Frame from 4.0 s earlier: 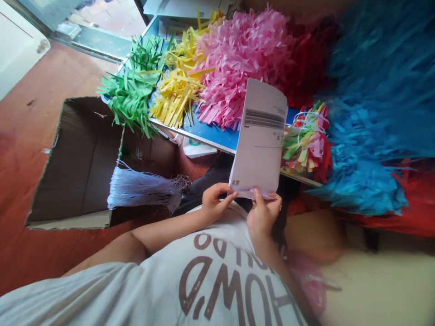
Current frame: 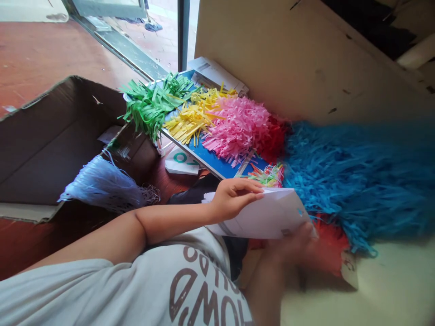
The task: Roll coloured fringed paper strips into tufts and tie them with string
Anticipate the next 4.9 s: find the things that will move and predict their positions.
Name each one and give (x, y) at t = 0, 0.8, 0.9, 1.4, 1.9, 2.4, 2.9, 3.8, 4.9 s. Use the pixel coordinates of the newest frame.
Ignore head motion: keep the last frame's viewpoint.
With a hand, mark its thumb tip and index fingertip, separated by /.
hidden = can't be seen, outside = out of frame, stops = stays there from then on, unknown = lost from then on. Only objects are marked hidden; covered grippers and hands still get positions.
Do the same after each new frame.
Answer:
white cardboard packaging sleeve: (265, 216) (257, 214) (257, 213) (253, 210) (250, 212) (251, 213) (251, 213) (260, 225) (271, 236)
left hand: (263, 196)/(262, 196) (265, 185)/(263, 190) (262, 182)/(262, 186) (260, 179)/(247, 189) (262, 184)/(251, 192) (255, 180)/(243, 186) (258, 189)/(248, 189) (269, 205)/(265, 207) (269, 221)/(260, 218)

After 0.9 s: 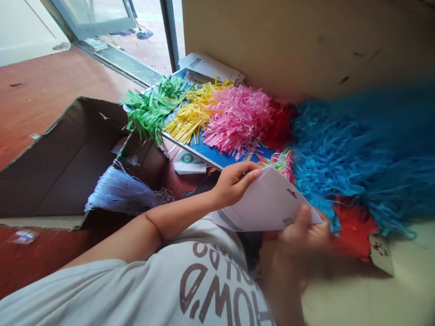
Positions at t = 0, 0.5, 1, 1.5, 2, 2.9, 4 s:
white cardboard packaging sleeve: (262, 203) (258, 200) (255, 203) (257, 203) (256, 204) (266, 215) (279, 226)
left hand: (262, 170)/(264, 175) (259, 167)/(250, 180) (262, 173)/(253, 182) (255, 170)/(245, 177) (260, 179)/(250, 180) (274, 194)/(271, 196) (275, 210)/(266, 208)
right hand: (302, 206)/(300, 209) (289, 201)/(289, 199) (286, 203)/(285, 200) (283, 200)/(277, 193) (286, 200)/(278, 192) (287, 210)/(278, 201) (297, 222)/(288, 212)

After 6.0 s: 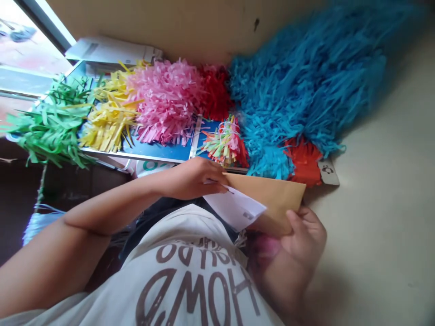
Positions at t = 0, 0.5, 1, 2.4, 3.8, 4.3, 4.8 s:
white cardboard packaging sleeve: (233, 206) (221, 197) (223, 199) (207, 204) (203, 206) (183, 197) (199, 204)
tan paper sheet: hidden (263, 191) (265, 196) (241, 190) (219, 189) (214, 183) (189, 192)
left hand: (226, 189)/(230, 195) (215, 178)/(215, 180) (216, 180)/(216, 182) (194, 190)/(198, 191) (186, 202)/(192, 199) (164, 193)/(171, 190) (174, 203)/(181, 199)

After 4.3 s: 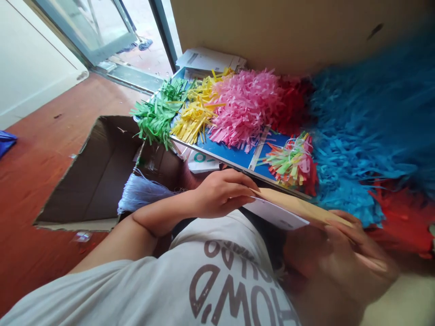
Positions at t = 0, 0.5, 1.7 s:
white cardboard packaging sleeve: (275, 214) (291, 227) (296, 249)
tan paper sheet: (302, 208) (275, 209) (286, 218)
left hand: (256, 201)/(261, 200) (262, 214)/(271, 213) (268, 231)/(276, 230)
right hand: (316, 222)/(324, 221) (288, 213)/(276, 209) (280, 216)/(286, 227)

